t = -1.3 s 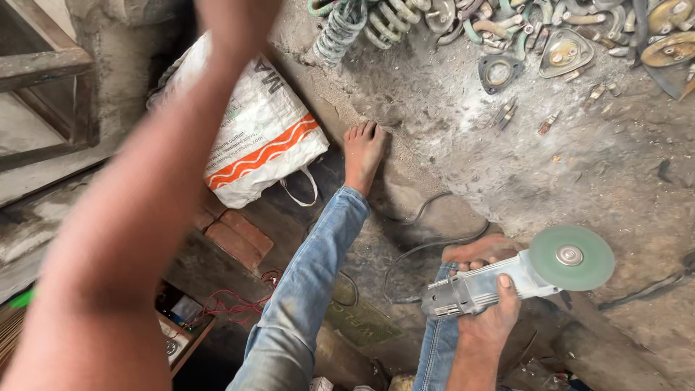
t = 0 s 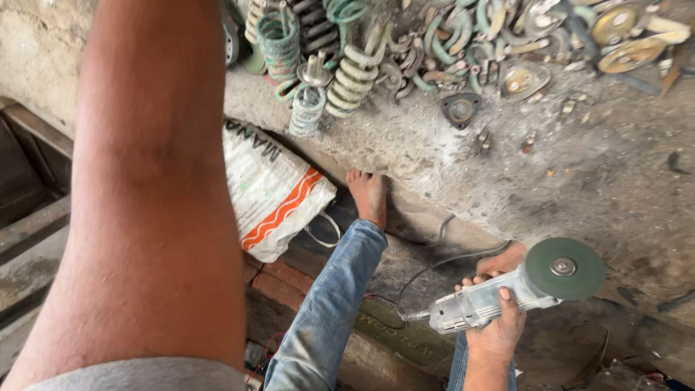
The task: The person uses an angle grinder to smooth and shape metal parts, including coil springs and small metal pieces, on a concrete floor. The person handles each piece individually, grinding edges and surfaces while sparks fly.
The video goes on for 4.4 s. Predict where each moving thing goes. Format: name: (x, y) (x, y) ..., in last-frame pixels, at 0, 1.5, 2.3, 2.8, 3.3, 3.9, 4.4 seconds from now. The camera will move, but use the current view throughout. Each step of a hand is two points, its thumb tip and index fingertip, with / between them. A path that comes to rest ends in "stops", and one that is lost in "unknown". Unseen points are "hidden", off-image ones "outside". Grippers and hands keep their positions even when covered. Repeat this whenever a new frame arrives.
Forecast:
angle grinder with green disc: (517, 289) (559, 336) (579, 351) (558, 331) (553, 308) stops
pale green-white metal coil with flange: (308, 104) (316, 117) (531, 237) (545, 233) stops
left hand: (377, 174)/(370, 165) (340, 130)/(288, 115) (498, 247)/(526, 225) (519, 226)/(544, 216) (513, 220)/(539, 208) stops
right hand: (501, 288)/(496, 273) (543, 344)/(533, 316) (562, 357)/(551, 328) (535, 331)/(540, 316) (529, 309)/(541, 298) (522, 301)/(534, 294) (522, 300)/(531, 294)

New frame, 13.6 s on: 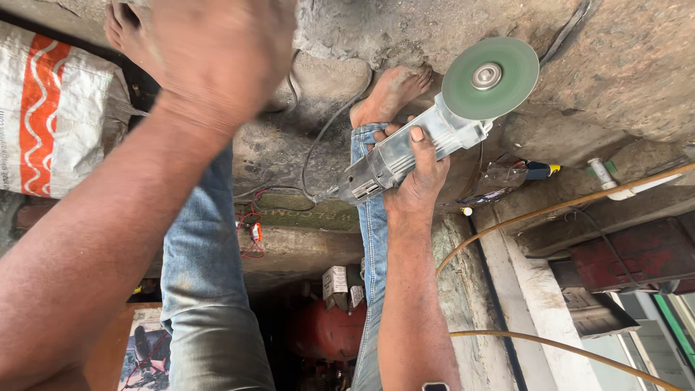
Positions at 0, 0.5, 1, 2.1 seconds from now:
angle grinder with green disc: (440, 130) (407, 122) (372, 106) (370, 99)
right hand: (416, 136)/(413, 120) (379, 133)/(392, 117) (345, 121)/(360, 104) (343, 117)/(359, 102)

